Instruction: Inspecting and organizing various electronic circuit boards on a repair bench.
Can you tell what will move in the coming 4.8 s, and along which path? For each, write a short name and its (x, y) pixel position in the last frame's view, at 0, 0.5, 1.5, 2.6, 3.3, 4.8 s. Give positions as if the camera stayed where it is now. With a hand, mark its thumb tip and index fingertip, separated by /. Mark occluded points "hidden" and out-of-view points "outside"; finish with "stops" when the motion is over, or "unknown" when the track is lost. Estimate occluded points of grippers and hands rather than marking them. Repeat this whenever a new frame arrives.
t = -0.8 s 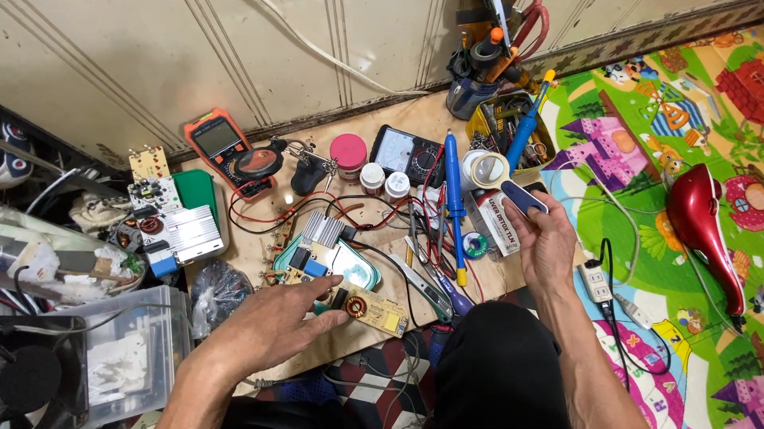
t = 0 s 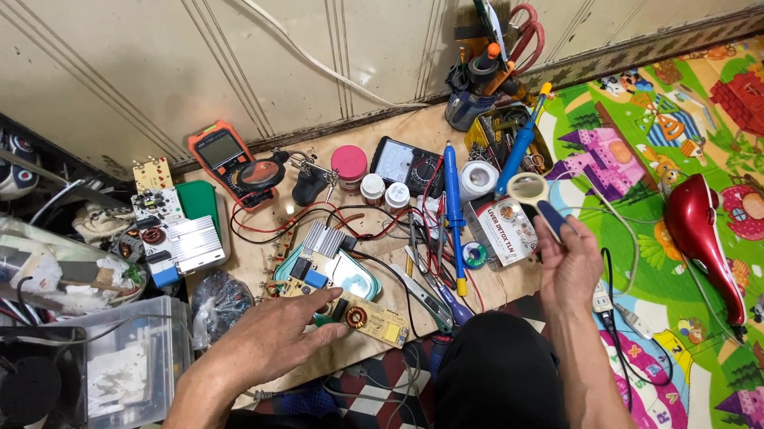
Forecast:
magnifying glass with blue and cream handle: (540, 203) (555, 189) (507, 228) stops
long yellow circuit board with heatsink and copper coil: (335, 299) (343, 295) (340, 295) (317, 333) (331, 300) (333, 303)
left hand: (344, 329)/(342, 290) (344, 324)/(340, 290) (347, 311)/(339, 287) (273, 272)/(271, 302) (302, 314)/(297, 300) (338, 326)/(332, 318)
right hand: (562, 229)/(567, 222) (574, 220)/(582, 206) (525, 255)/(538, 246) (391, 343)/(393, 301) (362, 345)/(376, 298) (373, 341)/(385, 304)

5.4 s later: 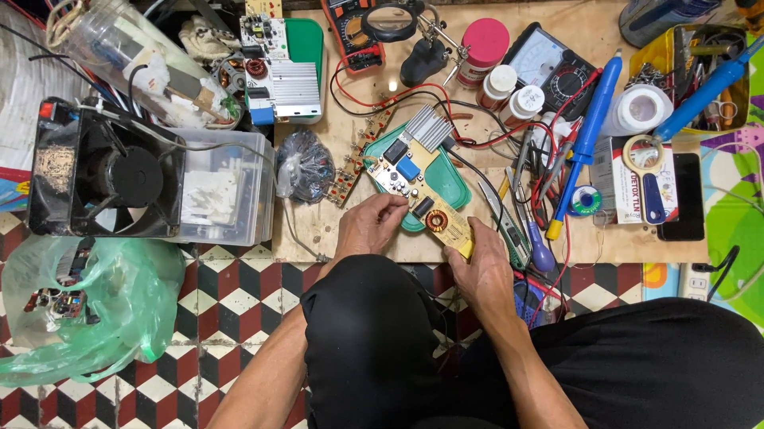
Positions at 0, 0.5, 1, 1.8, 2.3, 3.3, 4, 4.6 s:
long yellow circuit board with heatsink and copper coil: (420, 194) (420, 194) (420, 194) (419, 194) (421, 196) (443, 219) (418, 195) (423, 193)
left hand: (409, 210)/(406, 204) (409, 209)/(411, 202) (410, 209)/(413, 201) (400, 214)/(400, 200) (400, 215)/(404, 207) (432, 252)/(440, 244) (378, 174)/(364, 171) (337, 173)/(362, 178)
right hand: (449, 250)/(470, 219) (448, 248)/(466, 216) (449, 249)/(465, 218) (449, 250)/(471, 215) (459, 260)/(481, 231) outside/(742, 288) (556, 219)/(597, 140) (509, 203)/(529, 136)

